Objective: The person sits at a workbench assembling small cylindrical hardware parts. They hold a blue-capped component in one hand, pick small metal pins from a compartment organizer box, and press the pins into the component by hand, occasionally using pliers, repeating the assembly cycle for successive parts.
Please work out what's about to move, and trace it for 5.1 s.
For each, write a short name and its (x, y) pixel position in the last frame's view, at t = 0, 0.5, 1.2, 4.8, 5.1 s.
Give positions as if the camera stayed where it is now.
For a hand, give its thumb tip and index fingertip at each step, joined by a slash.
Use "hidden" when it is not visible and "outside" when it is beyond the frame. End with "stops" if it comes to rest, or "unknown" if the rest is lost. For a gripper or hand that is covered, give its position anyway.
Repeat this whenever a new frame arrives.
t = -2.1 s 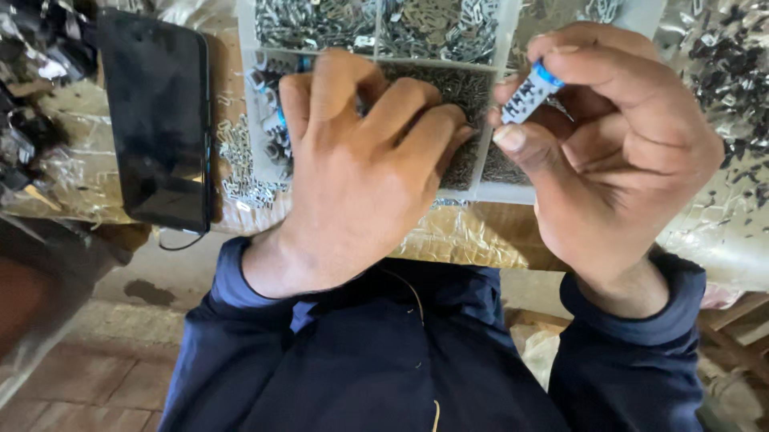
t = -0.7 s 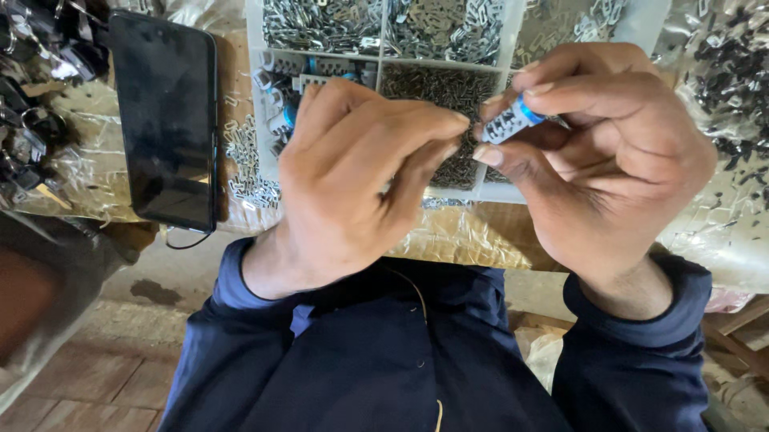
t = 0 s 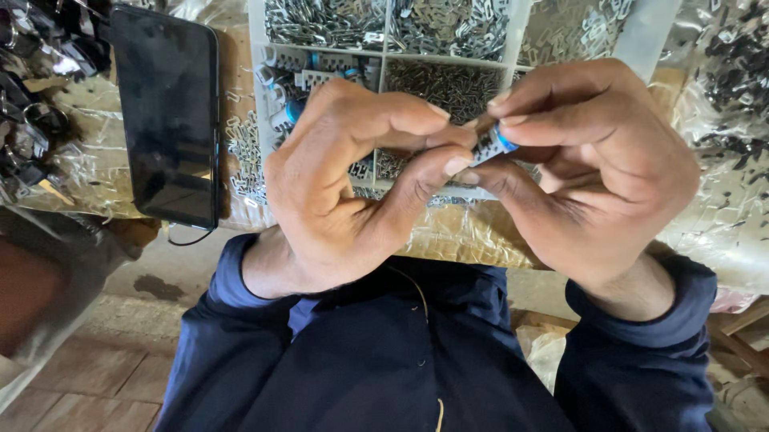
blue-capped lock cylinder: (491, 144) (497, 128) (493, 299) (509, 287) (523, 290)
left hand: (454, 156)/(430, 120) (431, 157)/(398, 156) (694, 223)/(699, 199) outside (391, 343)/(388, 324)
right hand: (492, 148)/(517, 119) (507, 128)/(524, 104) (483, 313)/(513, 293) (494, 296)/(526, 283) (509, 299)/(541, 283)

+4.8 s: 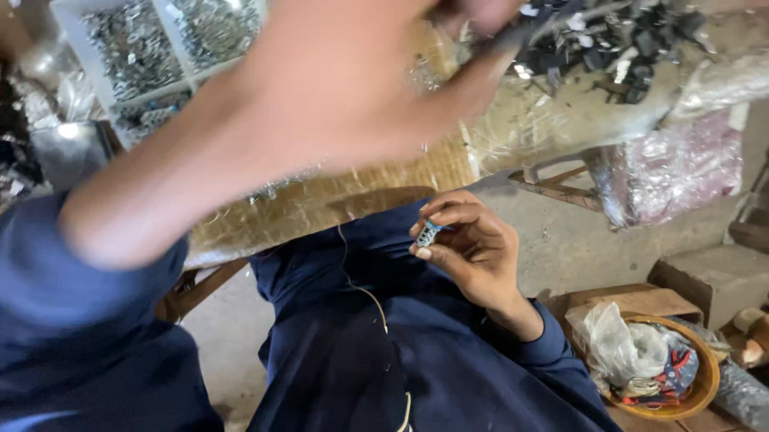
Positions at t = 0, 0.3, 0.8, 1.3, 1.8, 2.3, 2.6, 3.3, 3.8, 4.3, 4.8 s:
blue-capped lock cylinder: (428, 233) (437, 228) (565, 176) (515, 178) (495, 202) (357, 267) (338, 279) (342, 253) (343, 269) (353, 274) (362, 264)
black-headed keys on a ring: hidden (284, 285) (486, 139) (447, 145) stops
left hand: (484, 61)/(465, 52) (294, 292)/(288, 280) (484, 169)/(491, 148) (369, 208)/(370, 189) (381, 213)/(388, 182) (253, 250)/(224, 232) (257, 229)/(203, 197) (277, 284)/(259, 280) (322, 278)/(315, 257) (331, 279)/(312, 252) (295, 236)/(295, 231)
right hand: (423, 248)/(435, 221) (433, 244)/(444, 214) (540, 189)/(580, 155) (500, 188)/(525, 157) (483, 223)/(512, 190) (363, 283)/(349, 247) (344, 292)/(331, 260) (344, 271)/(339, 230) (352, 288)/(341, 255) (359, 287)/(346, 259) (368, 283)/(359, 248)

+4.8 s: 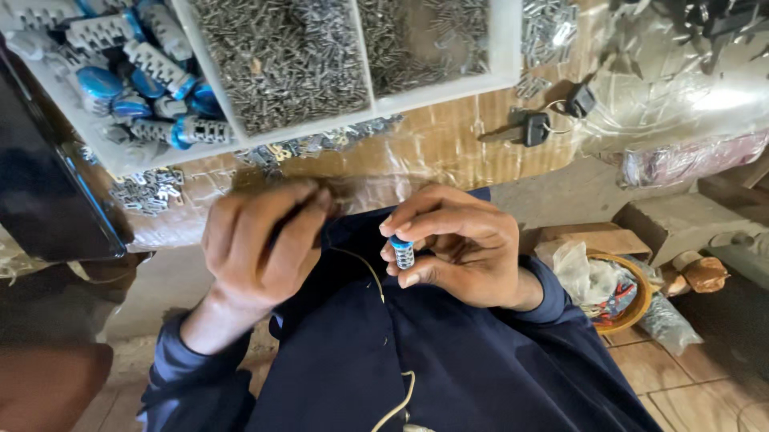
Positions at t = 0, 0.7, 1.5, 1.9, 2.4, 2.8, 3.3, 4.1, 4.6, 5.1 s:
blue-capped lock cylinder: (404, 251) (446, 232) (452, 245) (517, 234) (502, 229) (512, 238) (434, 224) (386, 249) (383, 255) (399, 238)
left hand: (312, 202)/(316, 200) (440, 246)/(432, 238) (425, 247)/(418, 210) (465, 152)/(477, 84) (424, 188)/(437, 148) (424, 196)/(435, 157) (416, 246)/(405, 230) (274, 211)/(201, 173) (296, 219)/(221, 176) (269, 244)/(268, 239)
right hand: (408, 272)/(404, 233) (445, 252)/(448, 218) (452, 265)/(459, 229) (505, 252)/(526, 219) (493, 248)/(514, 211) (498, 257)/(518, 219) (432, 253)/(439, 207) (384, 259)/(375, 219) (390, 270)/(381, 230) (401, 261)/(403, 214)

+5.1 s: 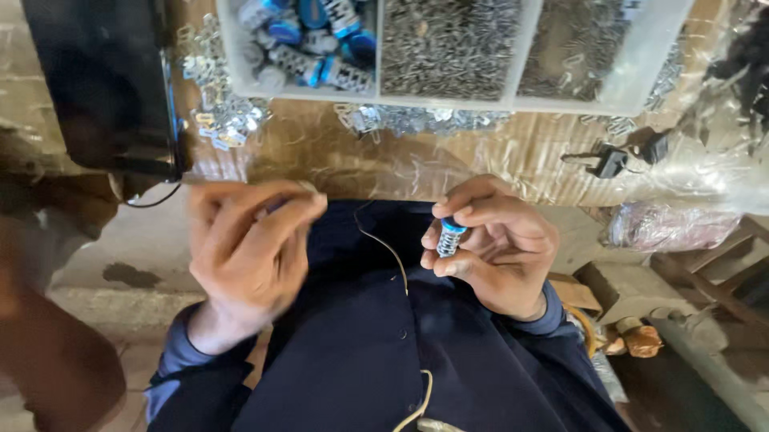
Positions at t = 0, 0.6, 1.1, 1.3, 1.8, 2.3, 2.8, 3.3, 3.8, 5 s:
blue-capped lock cylinder: (449, 238) (456, 274) (533, 259) (555, 259) (494, 242) (444, 242) (433, 242) (496, 249) (490, 240) (703, 239)
left hand: (316, 213)/(326, 207) (446, 277)/(460, 243) (480, 209)/(508, 176) (559, 194)/(574, 126) (469, 239)/(477, 233) (422, 250)/(433, 242) (411, 266)/(425, 255) (450, 197)/(459, 132) (412, 229)/(419, 217) (614, 184)/(597, 171)
right hand: (443, 260)/(463, 216) (471, 289)/(474, 260) (529, 282)/(548, 246) (549, 285)/(569, 246) (486, 267)/(507, 223) (451, 257)/(455, 222) (442, 263)/(441, 226) (498, 273)/(505, 232) (484, 259)/(501, 220) (706, 251)/(725, 239)

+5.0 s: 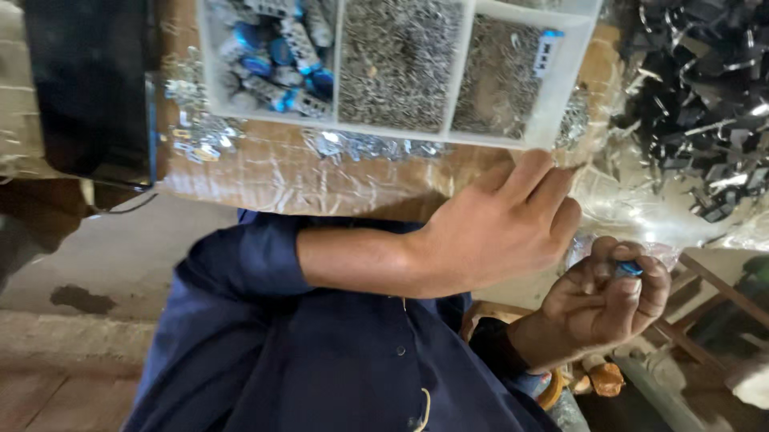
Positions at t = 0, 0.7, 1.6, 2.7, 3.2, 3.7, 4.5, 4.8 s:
blue-capped lock cylinder: (627, 269) (410, 253) (408, 203) (418, 233) (379, 271) hidden hidden hidden
black-headed keys on a ring: hidden (318, 279) (405, 216) (405, 234) hidden hidden hidden hidden
blue-capped lock cylinder: (547, 53) (547, 53) (547, 53) (547, 53) (547, 53) (547, 53) (526, 71) (516, 79)
left hand: (545, 215)/(530, 203) (367, 277)/(354, 255) (399, 229)/(395, 218) (393, 238)/(394, 227) (412, 286)/(391, 243) (379, 57)/(389, 25) (405, 82)/(403, 41) (409, 80)/(411, 37)
right hand: (630, 279)/(644, 269) (421, 244)/(422, 229) (420, 204)/(423, 199) (415, 224)/(433, 214) (373, 265)/(393, 244) (539, 97)/(579, 64) (552, 58)/(559, 14) (534, 75)/(541, 23)

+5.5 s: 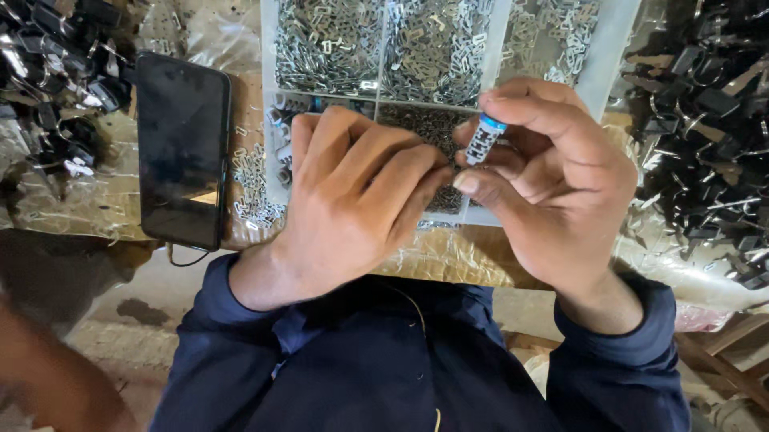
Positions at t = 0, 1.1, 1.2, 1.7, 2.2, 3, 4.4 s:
blue-capped lock cylinder: (483, 139) (462, 174) (459, 176) (457, 177) (456, 182) (490, 142) (455, 189)
left hand: (434, 174)/(428, 156) (439, 186)/(428, 172) (440, 189)/(430, 176) (437, 188)/(426, 166) (451, 191)/(434, 178) (434, 172)/(431, 150) (453, 192)/(426, 185)
right hand: (473, 170)/(496, 115) (457, 186)/(476, 160) (453, 187)/(475, 161) (454, 190)/(475, 164) (449, 195)/(473, 172) (478, 164)/(507, 126) (455, 195)/(471, 176)

